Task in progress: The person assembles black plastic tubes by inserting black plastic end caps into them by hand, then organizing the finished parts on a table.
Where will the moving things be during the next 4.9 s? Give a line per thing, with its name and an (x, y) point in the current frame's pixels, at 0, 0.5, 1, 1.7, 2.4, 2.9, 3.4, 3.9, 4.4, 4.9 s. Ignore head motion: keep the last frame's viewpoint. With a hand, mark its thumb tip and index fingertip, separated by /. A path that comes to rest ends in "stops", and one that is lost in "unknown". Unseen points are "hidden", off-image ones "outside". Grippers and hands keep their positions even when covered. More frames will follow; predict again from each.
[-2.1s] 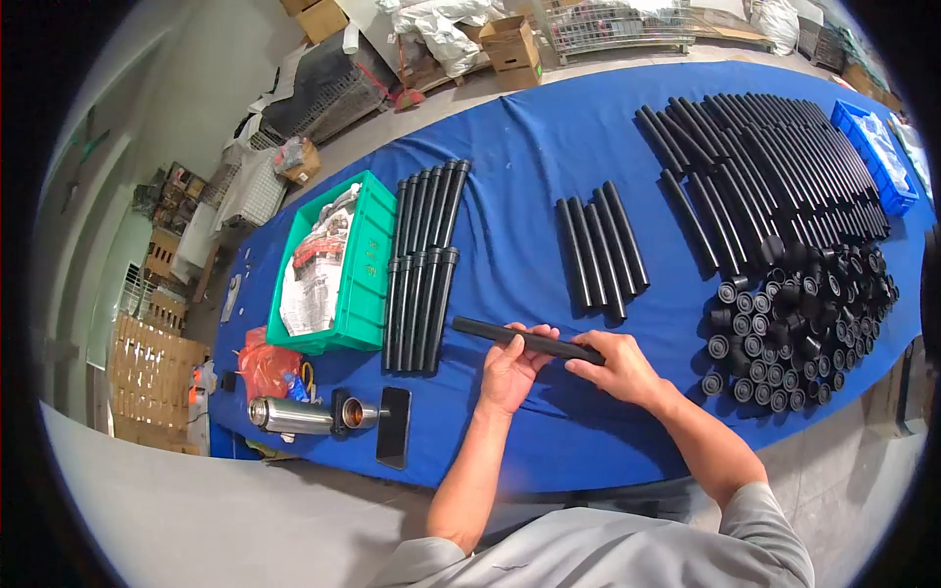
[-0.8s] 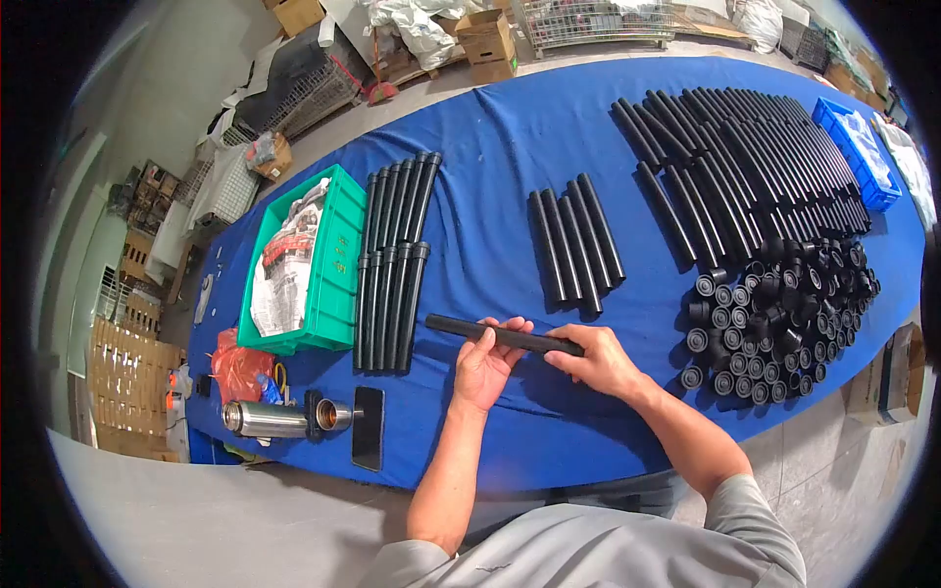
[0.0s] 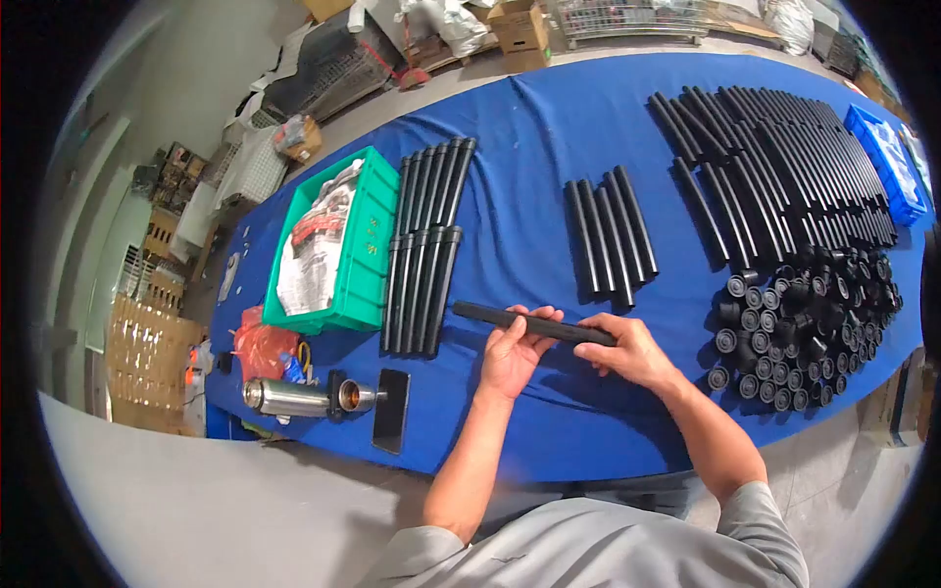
black plastic tube with end cap: (535, 325) (530, 326) (530, 327) (538, 325) (517, 247) (477, 166) (472, 169) (469, 180) stops
black plastic tube: (585, 237) (585, 237) (585, 237) (585, 237) (585, 237) (585, 237) (585, 237) (585, 237) (558, 244) (557, 243)
left hand: (517, 319)/(525, 309) (514, 321)/(517, 310) (512, 322)/(518, 311) (533, 329)/(541, 321) (498, 277)/(489, 259) (481, 179)/(466, 178) (468, 183)/(457, 175) (578, 231)/(574, 209) (574, 265)/(561, 234) (571, 263)/(563, 239)
right hand: (578, 349)/(580, 332) (581, 349)/(580, 318) (582, 346)/(583, 324) (591, 330)/(588, 318) (575, 359)/(576, 313) (570, 371)/(567, 339) (571, 371)/(566, 342) (571, 370)/(569, 349) (573, 382)/(578, 370) (792, 330)/(811, 279)

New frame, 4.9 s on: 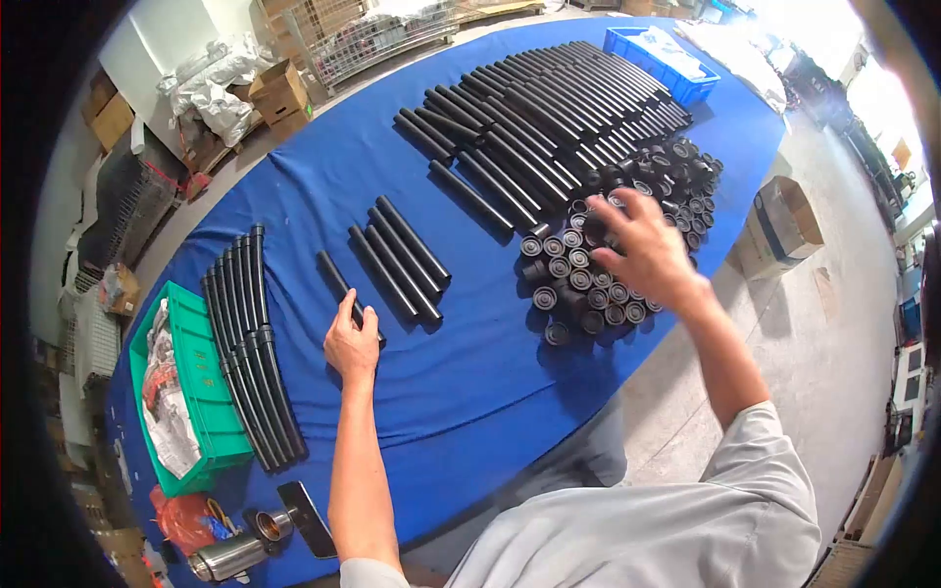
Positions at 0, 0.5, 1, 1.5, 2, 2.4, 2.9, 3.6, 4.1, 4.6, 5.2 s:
black plastic tube: (472, 196) (472, 196) (472, 196) (472, 196) (472, 196) (472, 196) (472, 196) (472, 196) (472, 196) (469, 196) (454, 208)
black plastic tube: hidden hidden hidden hidden hidden hidden hidden (493, 188) (493, 188) (489, 193) (474, 201)
black plastic tube: hidden hidden hidden hidden hidden hidden hidden (507, 182) (507, 182) (506, 183) (485, 189)
right hand: (601, 254)/(594, 201) (638, 261)/(609, 202) (637, 261)/(612, 223) (631, 258)/(613, 232) (633, 255)/(615, 230) (580, 271)/(551, 249) (503, 348)/(467, 332) (533, 235)/(540, 227) (553, 218)/(552, 219) (533, 280)/(545, 261) (552, 288)/(560, 266)

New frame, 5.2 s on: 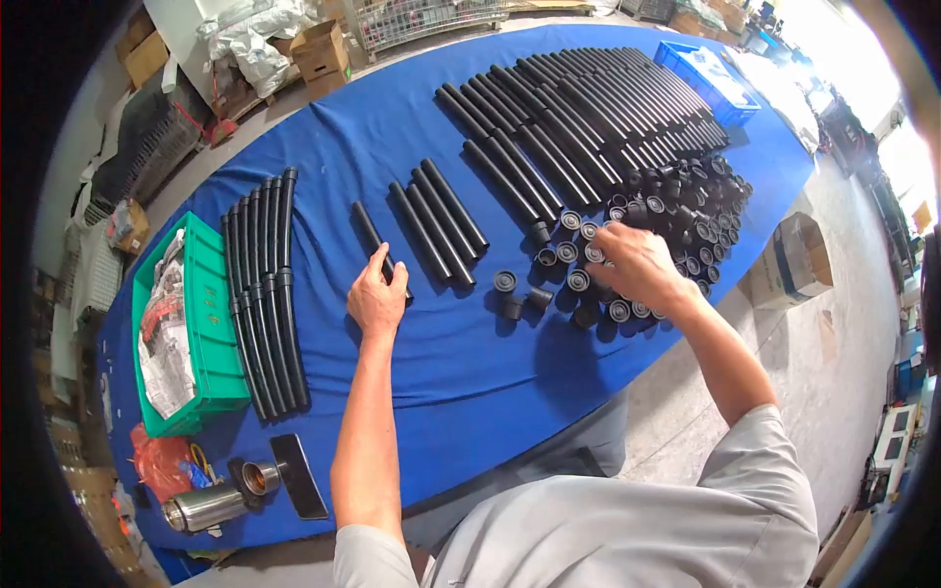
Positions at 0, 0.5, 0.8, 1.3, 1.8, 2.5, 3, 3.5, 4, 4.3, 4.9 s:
black plastic end cap: (504, 282) (504, 282) (504, 282) (504, 282) (504, 282) (504, 282) (504, 282) (508, 316) (508, 315) (508, 315) (508, 295)
black plastic tube: (501, 181) (483, 192) stops
black plastic tube: (522, 178) (502, 186) stops
black plastic tube: (532, 169) (514, 176) stops
right hand: (592, 270)/(602, 250) (607, 309)/(613, 286) (602, 306)/(611, 288) (604, 290)/(613, 287) (557, 253)/(548, 230) (530, 280)/(499, 272) (517, 277)/(497, 265) (519, 332)/(517, 323) (552, 302)/(532, 291) (560, 302)/(554, 286) (502, 333)/(495, 312)

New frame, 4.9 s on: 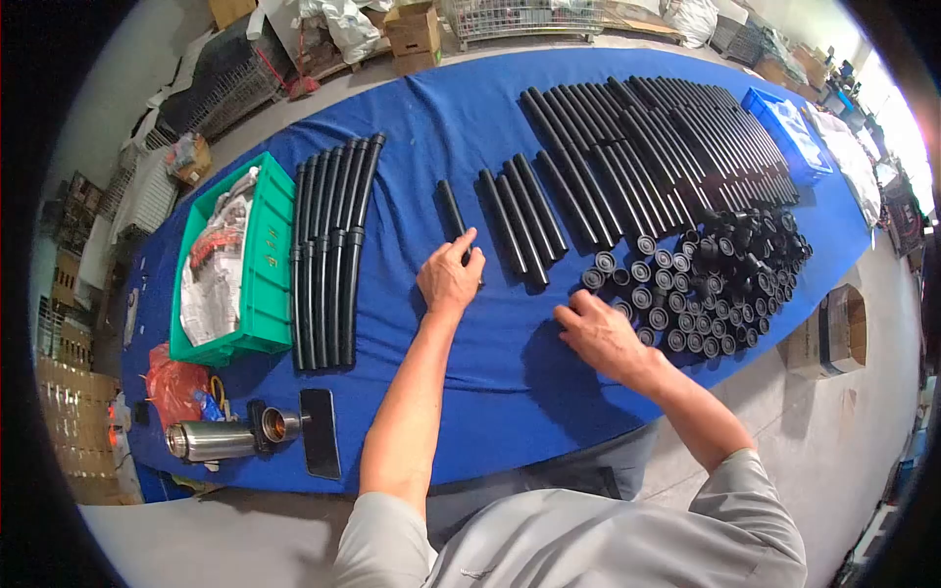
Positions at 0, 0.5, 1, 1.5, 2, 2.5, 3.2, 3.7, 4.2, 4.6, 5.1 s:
black plastic tube: (462, 234) (436, 300) (456, 378) (474, 383) (467, 381) (464, 386) (451, 386) (461, 389) (468, 380) (463, 379) (404, 336)
black plastic end cap: (578, 301) (550, 307) (522, 312) stops
left hand: (476, 250)/(471, 231) (457, 315)/(454, 307) (456, 388)/(447, 356) (467, 401)/(456, 379) (463, 399)/(451, 374) (455, 411)/(438, 385) (436, 384)/(459, 379) (435, 388)/(456, 379) (440, 386)/(462, 374) (449, 387)/(464, 368) (449, 336)/(434, 318)
right hand: (565, 337)/(563, 315) (528, 345)/(516, 295) (482, 398)/(458, 360) (497, 402)/(475, 378) (488, 397)/(464, 378) (493, 399)/(467, 379) (490, 372)/(458, 339) (492, 411)/(457, 375) (497, 394)/(469, 362) (502, 412)/(483, 360) (515, 329)/(517, 303)

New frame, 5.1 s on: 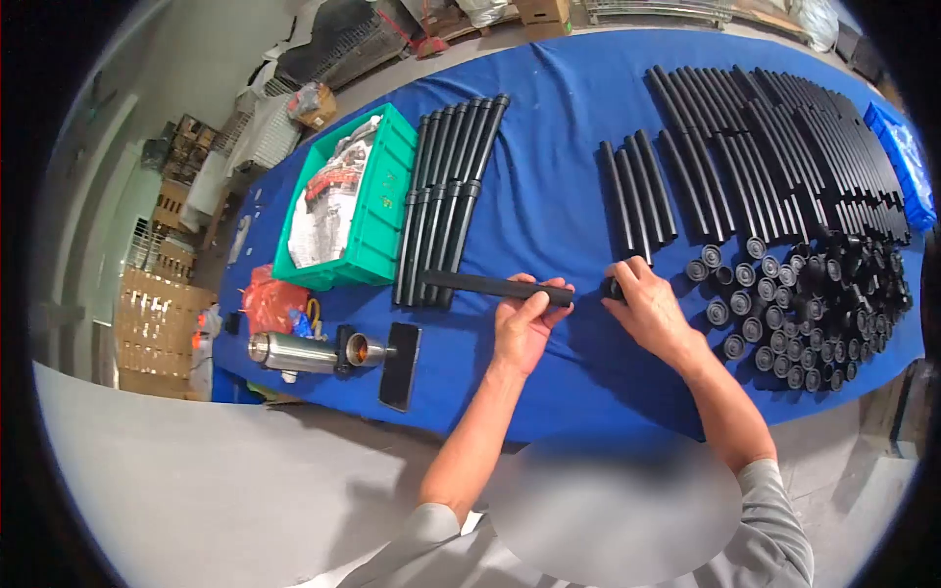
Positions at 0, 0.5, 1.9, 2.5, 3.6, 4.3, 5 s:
black plastic tube: (498, 288) (515, 276) (538, 276) stops
left hand: (543, 297)/(532, 277) (558, 285)/(547, 266) (530, 271)/(531, 259) (537, 274)/(534, 256) (539, 276)/(536, 263) stops
right hand: (609, 304)/(615, 278) (591, 304)/(591, 279) (587, 306)/(595, 284) (585, 301)/(599, 274) (586, 305)/(595, 284) (587, 308)/(593, 296) (585, 308)/(594, 292)

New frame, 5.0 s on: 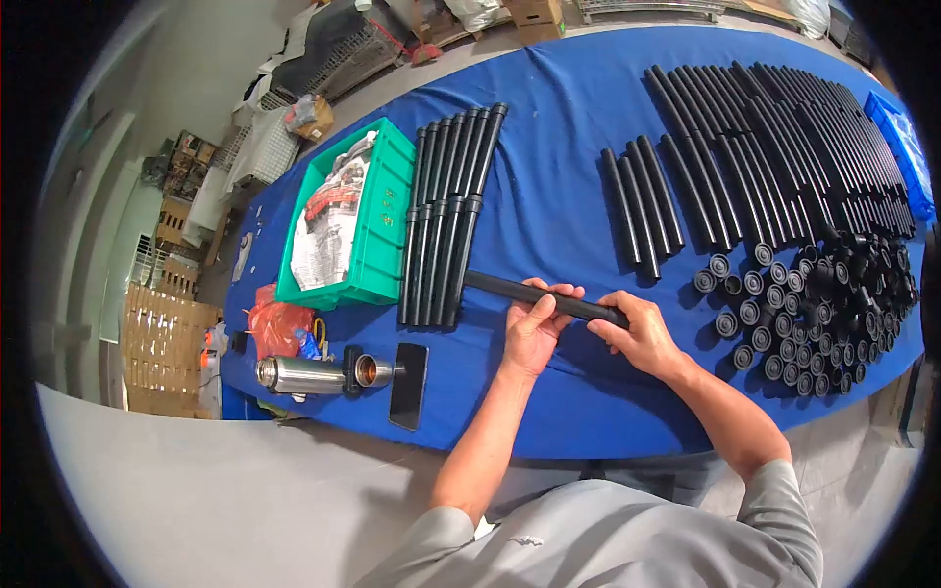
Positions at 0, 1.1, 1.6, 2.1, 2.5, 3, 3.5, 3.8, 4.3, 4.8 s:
right hand: (593, 326)/(601, 309) (599, 325)/(603, 304) (599, 335)/(600, 308) (598, 332)/(599, 311) (605, 337)/(603, 330) (595, 334)/(599, 303) (595, 324)/(600, 301) (598, 324)/(601, 310) (597, 332)/(601, 310) (600, 325)/(603, 302)

